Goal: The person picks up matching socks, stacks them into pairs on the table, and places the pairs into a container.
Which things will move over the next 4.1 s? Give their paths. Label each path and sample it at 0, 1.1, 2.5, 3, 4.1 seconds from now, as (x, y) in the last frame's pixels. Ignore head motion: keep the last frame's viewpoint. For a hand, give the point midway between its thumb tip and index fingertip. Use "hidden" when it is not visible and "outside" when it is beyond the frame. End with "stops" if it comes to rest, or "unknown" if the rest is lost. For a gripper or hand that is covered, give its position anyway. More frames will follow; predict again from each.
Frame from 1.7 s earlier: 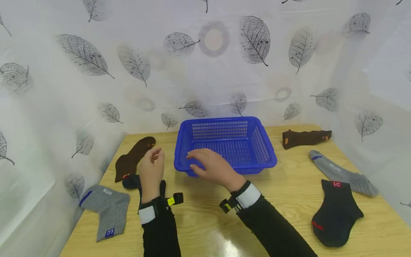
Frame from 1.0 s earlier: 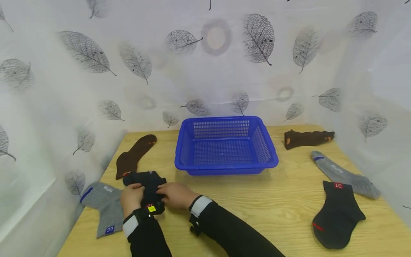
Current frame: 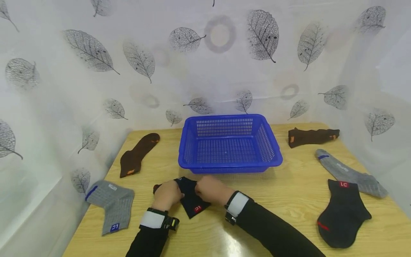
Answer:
black sock with red logo: (189, 191) (234, 191) (229, 193) (233, 196) (229, 187)
left hand: (179, 197) (220, 194) (196, 188) (197, 184) (197, 175)
right hand: (198, 194) (243, 196) (253, 202) (258, 187) (258, 177)

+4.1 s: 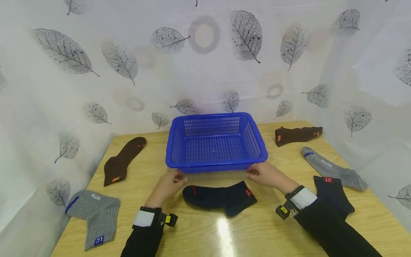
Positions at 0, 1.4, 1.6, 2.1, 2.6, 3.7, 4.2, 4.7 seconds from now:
black sock with red logo: (334, 200) (334, 200) (334, 200) (334, 200) (316, 213) (271, 208) (265, 202) (238, 193)
left hand: (186, 179) (216, 186) (243, 188) (292, 205) (308, 241) (239, 219) (241, 224) (212, 204)
right hand: (247, 177) (288, 179) (308, 180) (334, 191) unknown

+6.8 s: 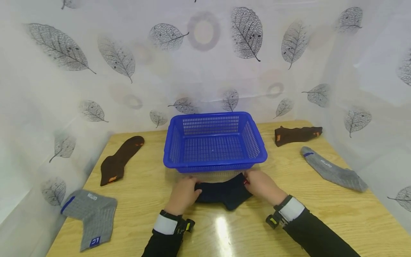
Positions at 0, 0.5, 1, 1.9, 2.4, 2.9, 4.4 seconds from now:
black sock with red logo: (220, 193) (218, 193) (217, 192) (217, 192) (219, 192) (223, 178) (214, 140)
left hand: (201, 188) (190, 187) (183, 189) (185, 194) (187, 191) (186, 172) (189, 131)
right hand: (247, 183) (248, 185) (248, 188) (248, 190) (250, 188) (256, 172) (235, 136)

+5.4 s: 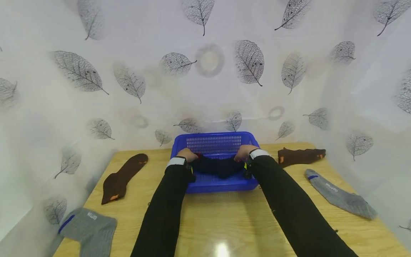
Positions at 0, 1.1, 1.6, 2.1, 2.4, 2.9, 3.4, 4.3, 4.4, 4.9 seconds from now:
brown sock with orange logo: (301, 156) (301, 156) (298, 155) (292, 167) (281, 184) (271, 196) (230, 220) (210, 229) (210, 230) (219, 229)
left hand: (193, 158) (161, 155) (150, 179) (151, 184) (159, 184) (181, 186) (205, 194) (209, 219) (205, 221) (202, 227)
right hand: (238, 161) (275, 150) (285, 165) (280, 179) (275, 196) (263, 210) (226, 240) (218, 255) (222, 252) (237, 226)

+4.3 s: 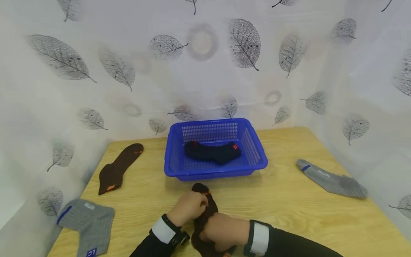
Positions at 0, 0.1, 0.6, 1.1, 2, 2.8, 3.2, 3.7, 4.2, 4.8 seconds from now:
brown sock with orange logo: (205, 218) (206, 219) (215, 218) (215, 217) (217, 209) stops
left hand: (205, 208) (201, 210) (198, 216) (180, 204) (189, 201) (217, 216) (213, 214) (193, 209) (150, 180) (136, 172)
right hand: (215, 242) (219, 239) (233, 214) (242, 209) (235, 191) (223, 220) (228, 216) (241, 207) (249, 209) (248, 211)

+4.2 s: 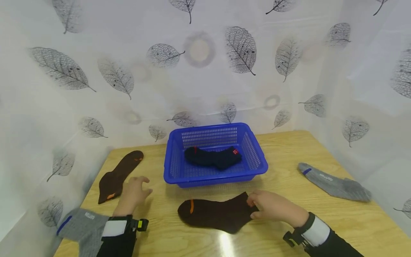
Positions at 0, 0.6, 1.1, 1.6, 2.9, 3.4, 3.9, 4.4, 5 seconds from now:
brown sock with orange logo: (118, 176) (118, 176) (117, 173) (135, 184) (205, 190) (217, 193) (220, 203) (224, 216) (224, 217)
left hand: (150, 187) (136, 179) (133, 174) (148, 187) (193, 184) (205, 184) (194, 193) (198, 207) (212, 200)
right hand: (250, 214) (249, 216) (252, 219) (248, 222) (217, 211) (217, 200) (233, 189) (241, 202) (244, 235)

